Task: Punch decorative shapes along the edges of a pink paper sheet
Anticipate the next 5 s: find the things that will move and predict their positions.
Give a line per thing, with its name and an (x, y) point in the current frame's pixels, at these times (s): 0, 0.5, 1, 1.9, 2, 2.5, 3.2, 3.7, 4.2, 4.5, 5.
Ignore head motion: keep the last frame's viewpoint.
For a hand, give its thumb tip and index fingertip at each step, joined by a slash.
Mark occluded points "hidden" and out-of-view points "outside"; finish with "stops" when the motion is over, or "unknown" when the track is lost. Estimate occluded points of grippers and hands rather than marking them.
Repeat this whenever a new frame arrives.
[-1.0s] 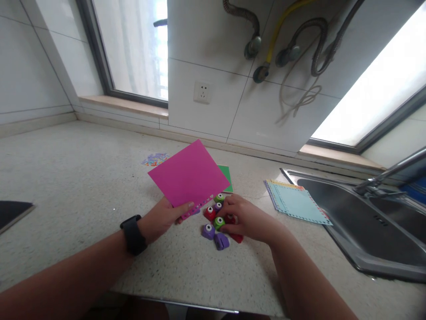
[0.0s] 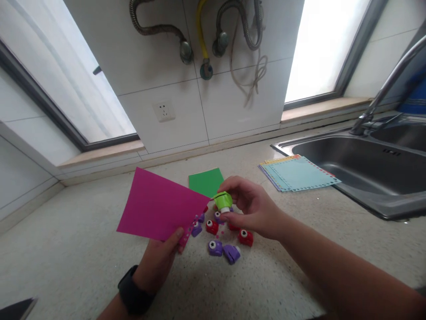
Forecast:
pink paper sheet: (162, 207) (162, 208) (163, 208) (174, 203) stops
green craft punch: (224, 201) (222, 202) (220, 203) (209, 210) (208, 211) (206, 216) stops
left hand: (186, 225)/(179, 240) (188, 226)/(179, 242) (186, 227)/(181, 245) (188, 231)/(188, 231) (188, 231)/(189, 226) (189, 230)/(192, 218) stops
right hand: (220, 221)/(222, 194) (217, 222)/(221, 198) (215, 221)/(217, 198) (204, 208)/(208, 213) (204, 208)/(208, 213) (202, 210)/(207, 216) (200, 214)/(205, 220) stops

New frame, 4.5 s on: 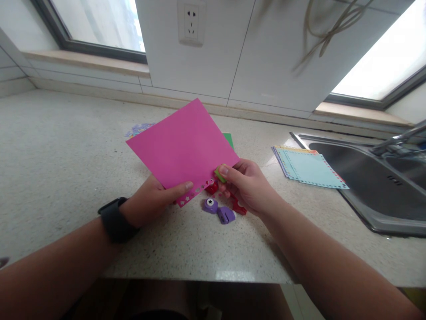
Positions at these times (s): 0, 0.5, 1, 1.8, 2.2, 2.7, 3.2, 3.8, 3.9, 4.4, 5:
pink paper sheet: (184, 150) (183, 150) (184, 149) (181, 143) (184, 146) (190, 147) (196, 154) (196, 154) (197, 154) (187, 147) (184, 147)
green craft punch: (220, 174) (221, 174) (221, 174) (230, 182) (224, 190) (222, 193) stops
left hand: (195, 182)/(198, 170) (195, 182)/(198, 170) (195, 183)/(198, 170) (186, 175)/(182, 182) (185, 173)/(184, 174) (185, 173)/(190, 184) (186, 176)/(198, 183) (186, 177)/(194, 185) (186, 177)/(192, 186) (186, 172)/(185, 181) (185, 171)/(185, 181)
right hand: (216, 166)/(217, 177) (216, 166)/(216, 176) (216, 167)/(217, 176) (224, 183)/(228, 186) (217, 196)/(218, 193) (222, 180)/(220, 188) (228, 165)/(225, 172) (226, 164)/(226, 173) (227, 164)/(227, 173) (243, 154)/(240, 159) (234, 178)/(231, 170)

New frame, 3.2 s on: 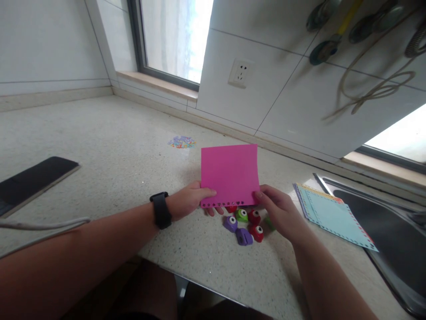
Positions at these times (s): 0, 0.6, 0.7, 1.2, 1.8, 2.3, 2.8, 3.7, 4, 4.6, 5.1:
pink paper sheet: (230, 175) (230, 175) (231, 175) (223, 168) (220, 167) (218, 166) (212, 165) (202, 163) (203, 165) (205, 165) (211, 163)
purple craft punch: hidden hidden hidden (254, 200) (254, 200) (280, 180) (299, 183) (292, 196) (290, 196) (283, 192) (275, 191)
left hand: (220, 192)/(226, 200) (219, 192)/(223, 201) (219, 193)/(221, 201) (218, 189)/(214, 195) stops
right hand: (255, 192)/(250, 197) (254, 190)/(252, 198) (255, 191)/(252, 198) (270, 185)/(265, 188) (255, 204)/(253, 196) (277, 185)/(281, 182) (293, 190)/(299, 178) (276, 207)/(283, 189) (276, 206)/(280, 189) (275, 197)/(267, 188) (272, 190)/(263, 191)

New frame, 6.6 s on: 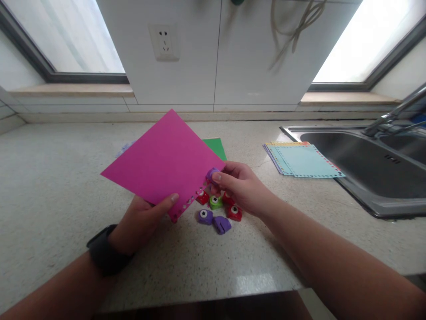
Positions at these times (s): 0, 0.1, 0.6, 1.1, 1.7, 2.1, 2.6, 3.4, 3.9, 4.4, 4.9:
pink paper sheet: (166, 164) (166, 165) (166, 164) (166, 164) (167, 167) (187, 167) (198, 227) (187, 225) (193, 237) (191, 300) (186, 291)
purple craft punch: (214, 176) (213, 176) (213, 176) (213, 176) (214, 176) (226, 172) (229, 183) (232, 175) (226, 184) stops
left hand: (179, 191)/(181, 187) (178, 191)/(180, 185) (178, 193)/(180, 183) (179, 195)/(180, 185) (177, 196)/(178, 189) (135, 166)/(164, 167) (179, 208)/(188, 203) (175, 199)/(179, 193) (171, 220)/(177, 200) (169, 306)/(180, 272) (170, 297)/(177, 265)
right hand: (210, 174)/(209, 177) (210, 175)/(209, 177) (209, 174)/(209, 179) (208, 175)/(208, 178) (209, 174)/(209, 178) (223, 169)/(222, 173) (226, 185)/(232, 190) (226, 183)/(225, 181) (230, 233)/(231, 236) (239, 300)/(238, 293) outside/(236, 286)

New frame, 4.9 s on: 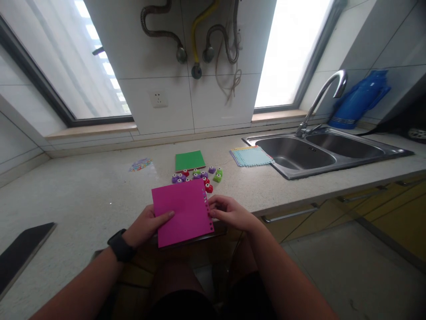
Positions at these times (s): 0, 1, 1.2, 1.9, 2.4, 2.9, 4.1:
right hand: (209, 213)/(205, 208) (228, 171)/(223, 167) (224, 168)/(218, 166) (221, 178)/(217, 175) (221, 182)/(220, 178) (222, 183)/(223, 180) (214, 178)/(216, 164)

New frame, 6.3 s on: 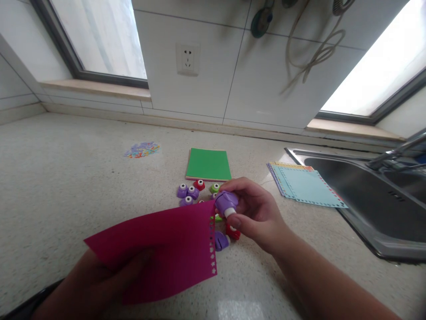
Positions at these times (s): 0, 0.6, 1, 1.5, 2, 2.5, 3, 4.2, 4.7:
purple craft punch: (226, 204) (218, 207) (214, 209) (213, 211) (214, 214) (214, 215) (214, 215) (225, 194) (233, 189)
right hand: (227, 223)/(226, 193) (217, 219)/(210, 200) (212, 213)/(209, 209) (209, 212)/(209, 210) (209, 216)/(211, 216) (210, 216)/(212, 216) (208, 217)/(212, 215) (223, 191)/(221, 191) (228, 191)/(227, 189)

